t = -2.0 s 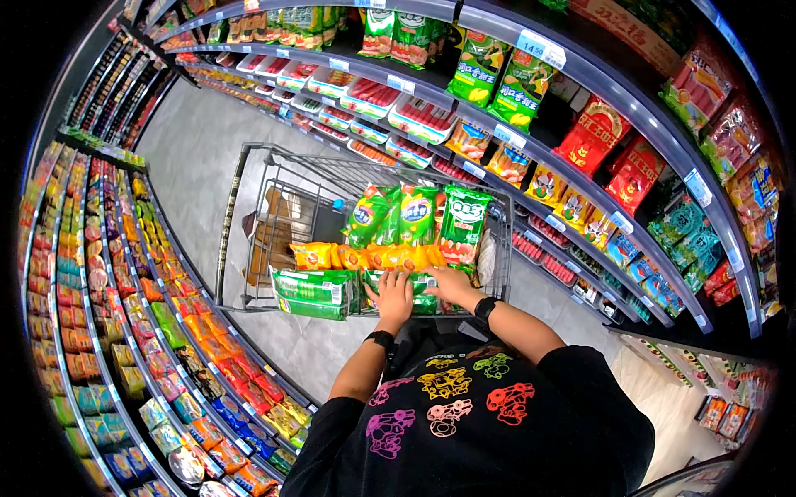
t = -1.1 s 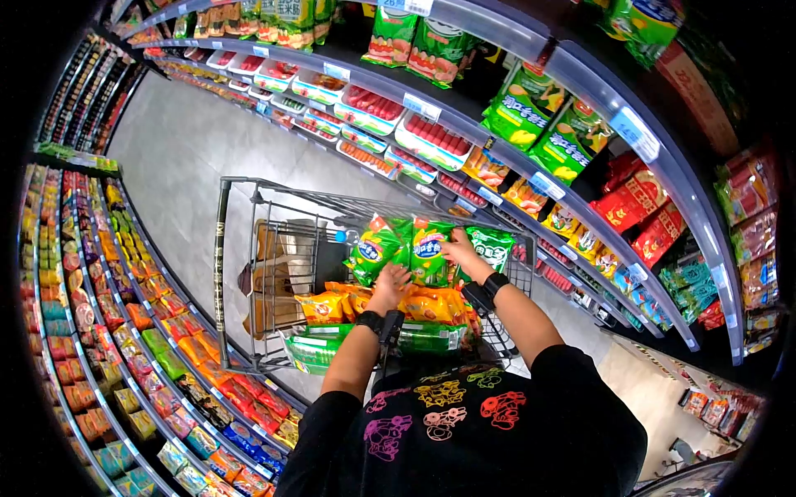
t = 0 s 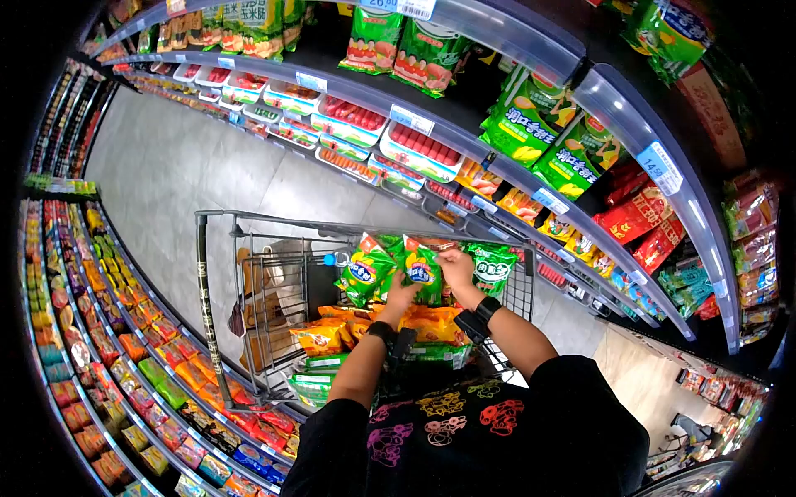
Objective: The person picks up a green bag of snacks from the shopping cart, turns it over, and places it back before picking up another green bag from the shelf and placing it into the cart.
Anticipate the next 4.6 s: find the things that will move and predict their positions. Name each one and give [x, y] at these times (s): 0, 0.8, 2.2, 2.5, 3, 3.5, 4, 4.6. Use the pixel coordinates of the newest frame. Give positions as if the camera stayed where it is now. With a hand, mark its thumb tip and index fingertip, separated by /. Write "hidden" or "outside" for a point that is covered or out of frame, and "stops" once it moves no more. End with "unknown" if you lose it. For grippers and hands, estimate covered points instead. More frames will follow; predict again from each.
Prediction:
green snack bag with blue logo: [423, 271] [437, 395] outside [331, 487] [308, 427] [297, 413] stops
left hand: [421, 284]/[401, 269] [462, 373]/[457, 346] outside [351, 475]/[348, 464] [297, 425]/[300, 413] [299, 401]/[281, 391] [301, 403]/[283, 392] unknown
right hand: [436, 259]/[440, 256] [458, 477]/[455, 482] outside outside/[369, 493] [322, 430]/[318, 416] [330, 417]/[337, 407] stops

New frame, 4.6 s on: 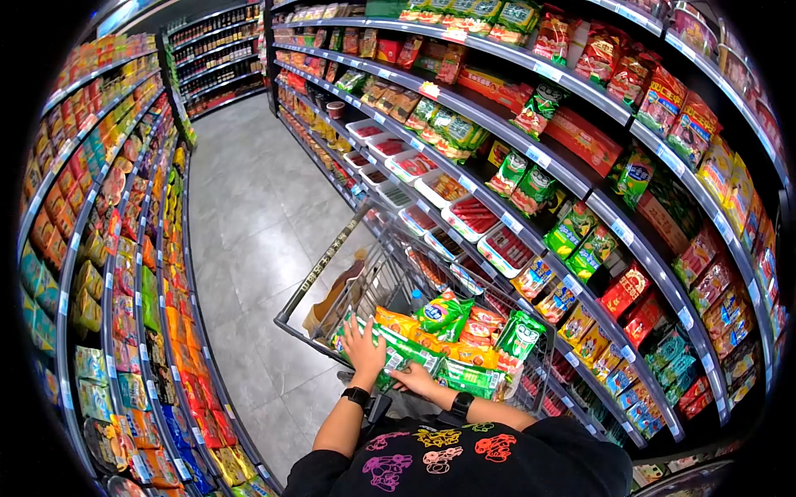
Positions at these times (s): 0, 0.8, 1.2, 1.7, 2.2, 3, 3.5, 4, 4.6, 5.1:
green snack bag with blue logo: [363, 348] [373, 354] [350, 333] stops
right hand: [389, 371]/[396, 373] [374, 361]/[381, 368] [348, 374]/[344, 348] [405, 348]/[400, 343] [470, 368]/[472, 364] [489, 367]/[488, 362] [507, 387]/[500, 377] [504, 375]/[502, 374] [492, 361]/[492, 363] [477, 311]/[474, 314]

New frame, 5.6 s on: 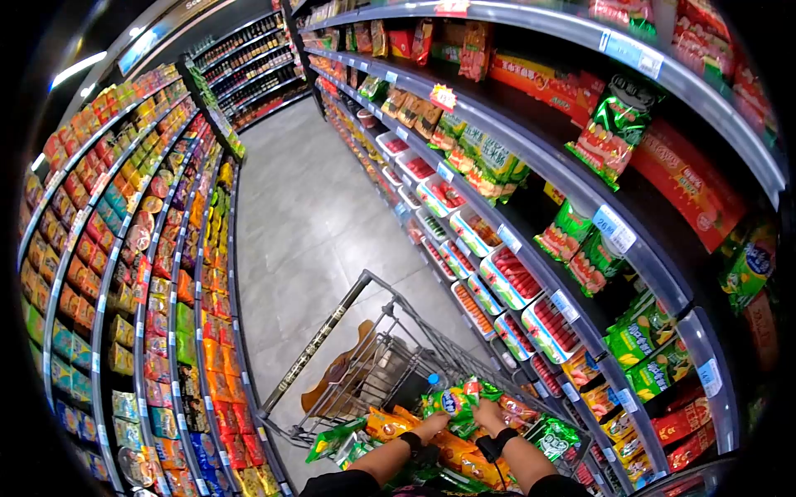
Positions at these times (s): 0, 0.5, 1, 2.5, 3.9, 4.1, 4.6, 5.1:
green snack bag with blue logo: [449, 403] [470, 437] outside hidden outside outside outside outside
left hand: [451, 414]/[450, 416] [454, 422]/[481, 423] outside unknown
right hand: [470, 407]/[477, 411] [471, 481]/[476, 476] outside unknown

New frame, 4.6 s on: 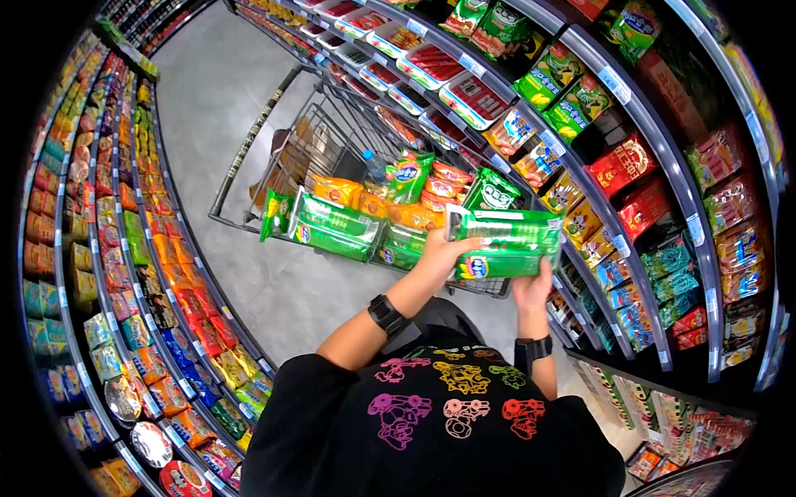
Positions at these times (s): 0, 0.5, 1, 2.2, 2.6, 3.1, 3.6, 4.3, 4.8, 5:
green snack bag with blue logo: [502, 242] [439, 259] [328, 201] [319, 226] [313, 219] [316, 222] [307, 224] stops
left hand: [481, 241]/[482, 229] [417, 257]/[416, 249] [267, 182]/[251, 166] [310, 218]/[300, 205] [307, 227]/[302, 215] [315, 261]/[294, 233] [324, 270]/[310, 269] [474, 229]/[472, 216] [444, 249]/[437, 226] [445, 250]/[435, 225]
right hand: [545, 257]/[534, 237] [485, 275]/[470, 265] [364, 227]/[357, 216] [329, 246]/[333, 250] [317, 234]/[321, 246] [322, 245]/[325, 258] [350, 281]/[350, 285] [485, 261]/[480, 261] [467, 283]/[467, 286] [469, 275]/[462, 282]

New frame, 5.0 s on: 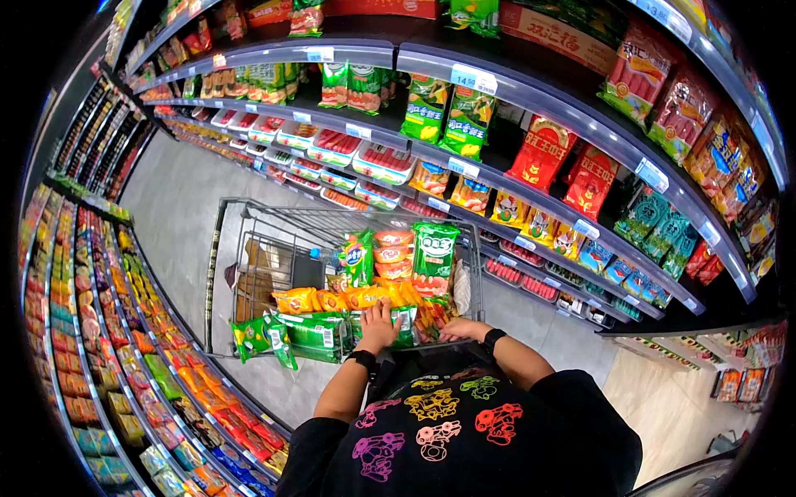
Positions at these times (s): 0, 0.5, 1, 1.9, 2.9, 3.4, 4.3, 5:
green snack bag with blue logo: [357, 258] [357, 258] [357, 258] [357, 258] [361, 260] [363, 259] [429, 318] [436, 320]
left hand: [402, 319]/[386, 299] [403, 325]/[388, 300] [404, 328]/[388, 302] [409, 332]/[393, 305] [336, 257]/[345, 266] [348, 270]/[350, 282] [410, 306]/[423, 320] [425, 316]/[424, 325]
right hand: [440, 330]/[438, 338] [437, 332]/[439, 341] [435, 339]/[442, 348] [443, 334]/[443, 348] [380, 258]/[378, 262] [358, 265]/[370, 262] [431, 325]/[434, 318] [445, 320]/[439, 326]

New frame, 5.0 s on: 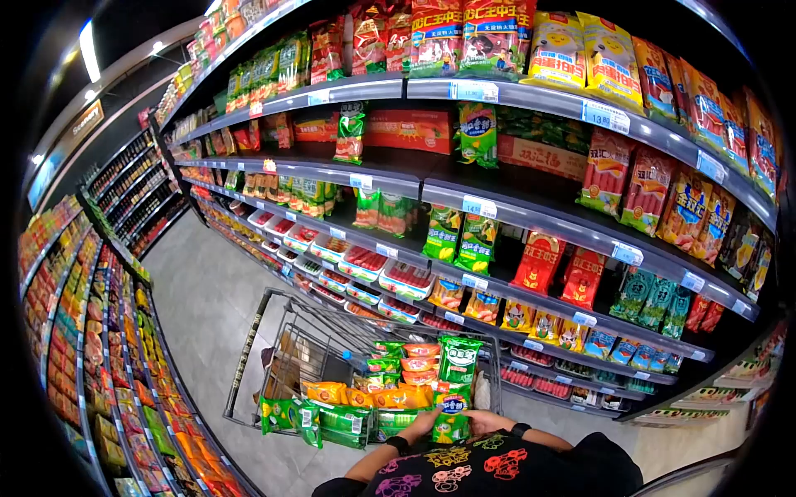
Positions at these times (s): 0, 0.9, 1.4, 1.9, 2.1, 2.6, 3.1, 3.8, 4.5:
green snack bag with blue logo: [451, 414] [451, 411] [420, 357] [411, 372] [420, 367] [432, 363] [428, 361] [326, 392] [302, 424]
left hand: [443, 406]/[440, 417] [443, 407]/[446, 418] [442, 385]/[444, 350] [426, 402]/[422, 361] [425, 399]/[423, 359] [431, 397]/[425, 360] [430, 399]/[430, 374] [302, 409]/[321, 425] [286, 425]/[283, 430]
right hand: [460, 413]/[455, 420] [459, 418]/[456, 415] [460, 371]/[447, 353] [475, 364]/[457, 347] [476, 370]/[467, 340] [478, 378]/[477, 347] [469, 377]/[468, 350] [337, 412]/[340, 393] [300, 431]/[312, 417]

